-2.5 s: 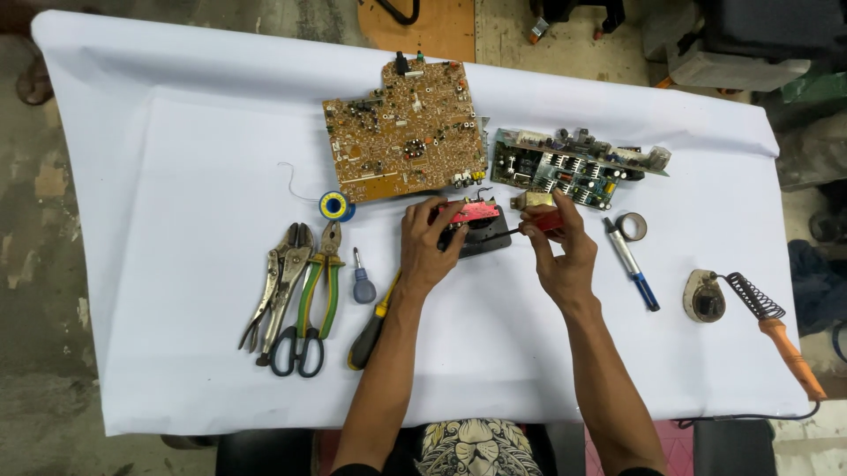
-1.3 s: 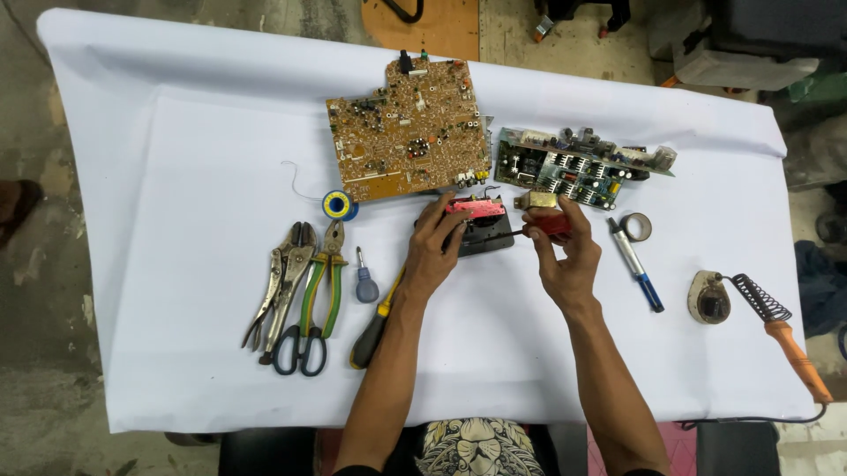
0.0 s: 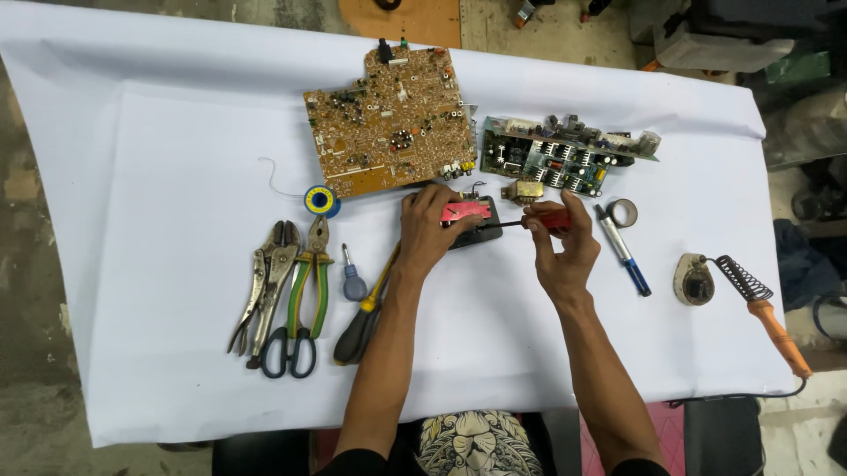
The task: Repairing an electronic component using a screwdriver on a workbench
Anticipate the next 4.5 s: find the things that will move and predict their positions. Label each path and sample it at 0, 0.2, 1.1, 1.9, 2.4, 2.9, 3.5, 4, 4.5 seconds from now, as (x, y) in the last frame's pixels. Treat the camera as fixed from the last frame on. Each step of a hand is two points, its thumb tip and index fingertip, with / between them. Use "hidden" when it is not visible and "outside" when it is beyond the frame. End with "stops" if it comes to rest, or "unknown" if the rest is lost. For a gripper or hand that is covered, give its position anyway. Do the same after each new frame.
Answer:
red-handled screwdriver: (527, 222) (532, 220) (527, 218) (530, 215) (524, 217) (530, 212) (539, 212) (534, 205) (528, 206)
left hand: (481, 220)/(459, 202) (476, 211)/(451, 197) (472, 204)/(454, 189) stops
right hand: (532, 219)/(566, 189) (540, 217)/(575, 187) (534, 217)/(561, 183) (543, 208)/(566, 175) (534, 216)/(553, 179) (538, 205)/(559, 173) (558, 206)/(599, 174) (549, 201)/(584, 170) (538, 202)/(565, 168)

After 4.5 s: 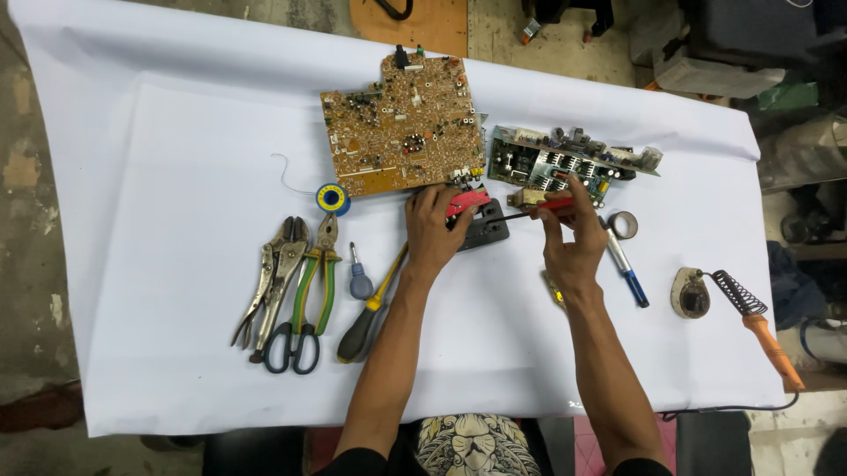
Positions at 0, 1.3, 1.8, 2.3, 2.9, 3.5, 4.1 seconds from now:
red-handled screwdriver: (536, 212) (531, 209) (536, 210) (537, 211) (513, 223) (499, 230) (499, 228)
right hand: (544, 208)/(573, 176) (538, 208)/(565, 171) (551, 203)/(568, 173) (554, 209)/(575, 173) (523, 221)/(548, 191) (503, 227)/(523, 190) (503, 228)/(519, 197)

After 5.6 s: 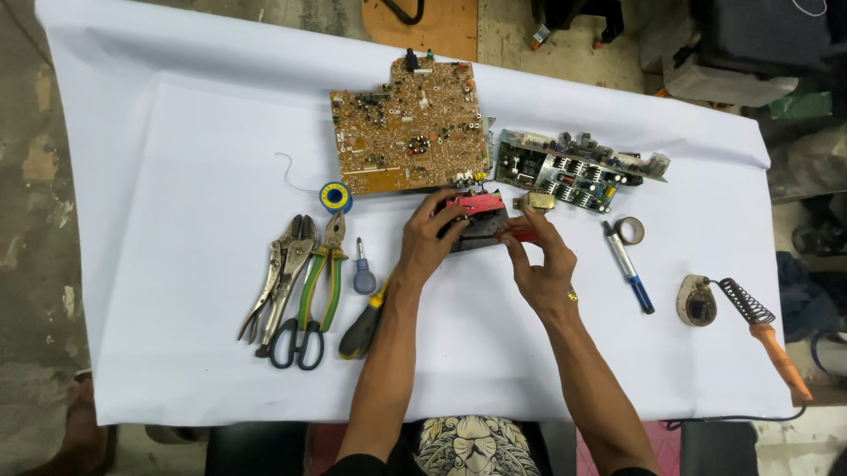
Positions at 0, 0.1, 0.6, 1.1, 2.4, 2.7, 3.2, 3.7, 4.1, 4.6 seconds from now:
red-handled screwdriver: (506, 231) (506, 233) (503, 235) (500, 237) (503, 231) (499, 233) (506, 235) (637, 269) (607, 288) (631, 291)
left hand: (467, 221)/(466, 213) (465, 219)/(468, 216) (464, 223)/(470, 220) (459, 222)/(471, 218) (457, 222)/(457, 218) (458, 220)/(460, 216) (465, 223)/(465, 219) (467, 258)/(448, 206) (440, 246)/(439, 209) (421, 266)/(408, 226)
right hand: (507, 236)/(526, 205) (507, 237)/(524, 207) (503, 241)/(527, 209) (504, 239)/(528, 204) (507, 235)/(525, 201) (499, 235)/(511, 205) (507, 239)/(525, 202) (643, 283)/(664, 290) (616, 308)/(616, 304) (577, 299)/(582, 288)

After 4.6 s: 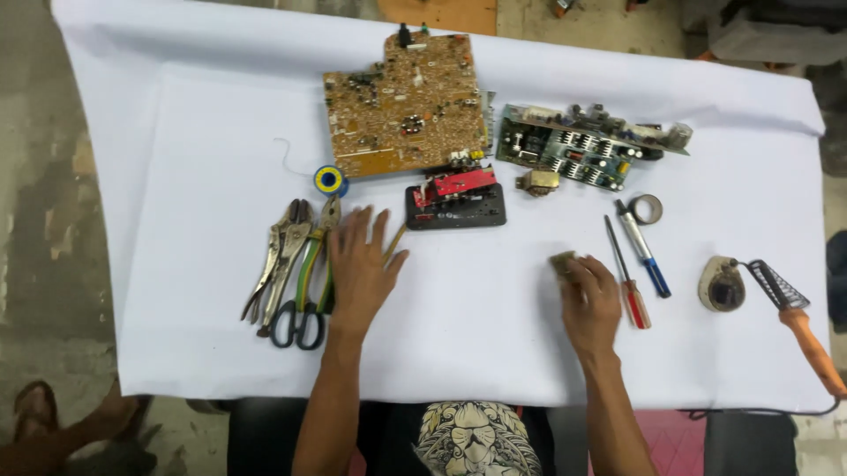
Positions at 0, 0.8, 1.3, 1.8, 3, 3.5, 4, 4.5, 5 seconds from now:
black device with red circuit board: (455, 198) (455, 198) (455, 201) (451, 210) (443, 210) (446, 205) (443, 208) (436, 209) (436, 209)
blue and silver desoldering pump: (642, 249) (642, 249) (637, 236) (625, 234) (508, 236) (508, 234) (506, 236) (493, 233) (496, 231)
left hand: (403, 252)/(385, 213) (378, 254)/(367, 235) (437, 217)/(426, 177) (431, 207)/(440, 180) (427, 232)/(423, 180) (429, 222)/(427, 182) (435, 226)/(412, 166) (332, 258)/(314, 249) (323, 283)/(306, 279)
right hand: (568, 276)/(572, 263) (512, 234)/(518, 216) (644, 258)/(653, 249) (630, 253)/(644, 241) (484, 221)/(498, 217) (476, 221)/(478, 211) (476, 219)/(477, 213) (464, 221)/(467, 215) (463, 221)/(466, 216)

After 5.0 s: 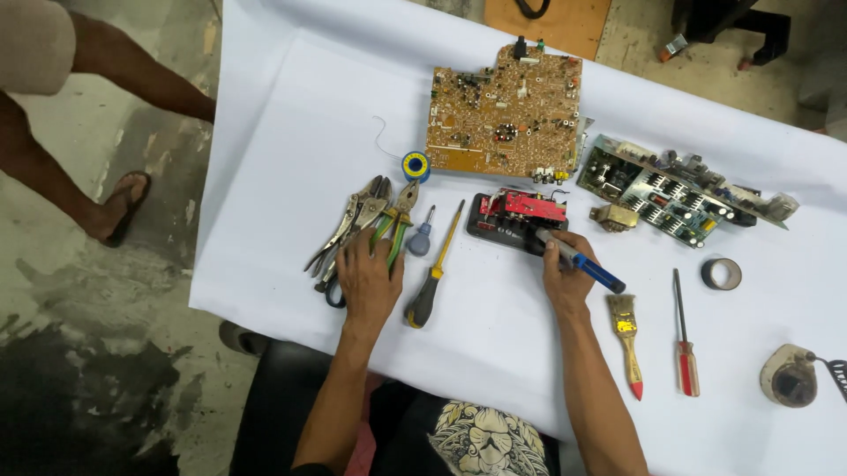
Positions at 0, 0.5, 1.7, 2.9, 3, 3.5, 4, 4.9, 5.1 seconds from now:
yellow and black screwdriver: (437, 270) (437, 270) (439, 274) (455, 280) (475, 276) (513, 251) (510, 248) (510, 208) (532, 196)
left hand: (401, 255)/(388, 245) (357, 250)/(331, 233) (450, 290)/(453, 287) (469, 296)/(466, 286) (492, 288)/(486, 278) (519, 256)/(521, 243) (513, 257)/(519, 242) (517, 210)/(502, 187) (547, 209)/(526, 193)

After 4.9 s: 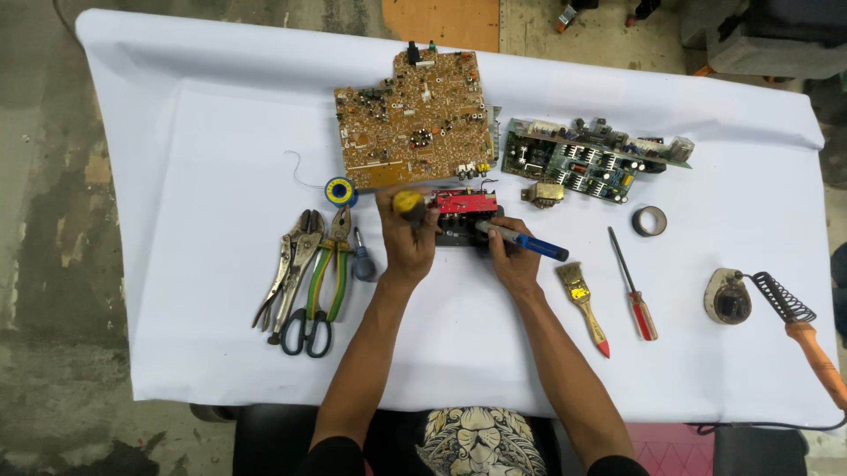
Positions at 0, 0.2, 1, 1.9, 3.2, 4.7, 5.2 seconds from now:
blue and silver desoldering pump: (521, 241) (522, 242) (522, 250) (518, 249) (521, 250) (483, 263) (503, 254)
yellow and black screwdriver: (417, 212) (433, 196) (430, 200) (444, 204) (429, 225) (440, 215) (441, 215)
left hand: (432, 209)/(413, 190) (460, 202)/(438, 191) (447, 213)/(431, 193) (455, 215)/(444, 188) (432, 240)/(446, 207) (443, 235)/(448, 201) (444, 235)/(446, 203)
right hand: (490, 230)/(492, 224) (491, 230)/(495, 225) (495, 235)/(501, 230) (489, 235)/(498, 228) (489, 233)/(496, 232) (471, 237)/(465, 235) (479, 234)/(487, 220)

